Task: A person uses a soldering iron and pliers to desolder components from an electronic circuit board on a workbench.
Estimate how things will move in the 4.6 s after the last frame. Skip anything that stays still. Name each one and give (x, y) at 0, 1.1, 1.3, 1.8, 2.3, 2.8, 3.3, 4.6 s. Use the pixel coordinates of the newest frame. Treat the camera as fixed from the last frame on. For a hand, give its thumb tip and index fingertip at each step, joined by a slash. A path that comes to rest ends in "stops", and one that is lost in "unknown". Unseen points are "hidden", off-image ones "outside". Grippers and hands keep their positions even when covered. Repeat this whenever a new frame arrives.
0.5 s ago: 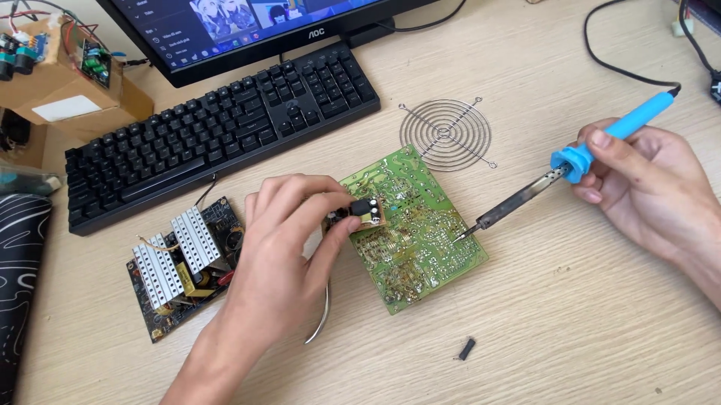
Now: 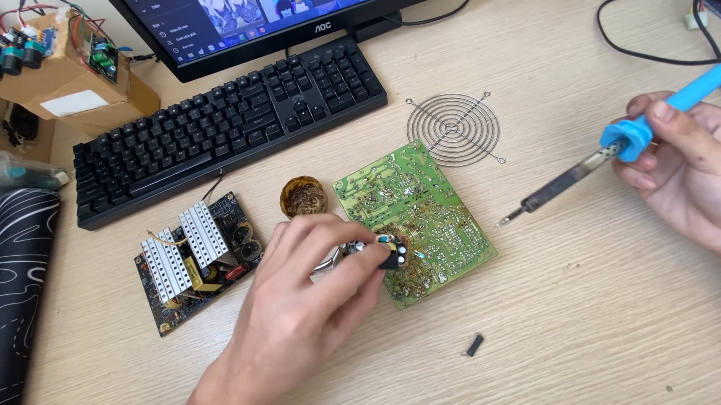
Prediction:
blue-handled soldering iron: (617, 145) (617, 158) (617, 158) (609, 157) (620, 144) (627, 140) (628, 141) outside
large green circuit board: (415, 223) (415, 223) (415, 223) (412, 185) (410, 187) (400, 208) (393, 196) (473, 163)
small brown circuit board: (377, 252) (427, 340) stops
left hand: (385, 270)/(382, 252) (433, 335)/(400, 337) (426, 294)/(387, 315) (408, 275)/(377, 293) (402, 277)/(337, 118) (412, 285)/(361, 105) (412, 271)/(338, 100) (464, 252)/(409, 251)
right hand: (651, 108)/(633, 121) (647, 108)/(624, 134) (647, 108)/(624, 134) (637, 109)/(617, 133) (650, 97)/(630, 124) (662, 90)/(636, 119) (665, 89)/(640, 119) outside

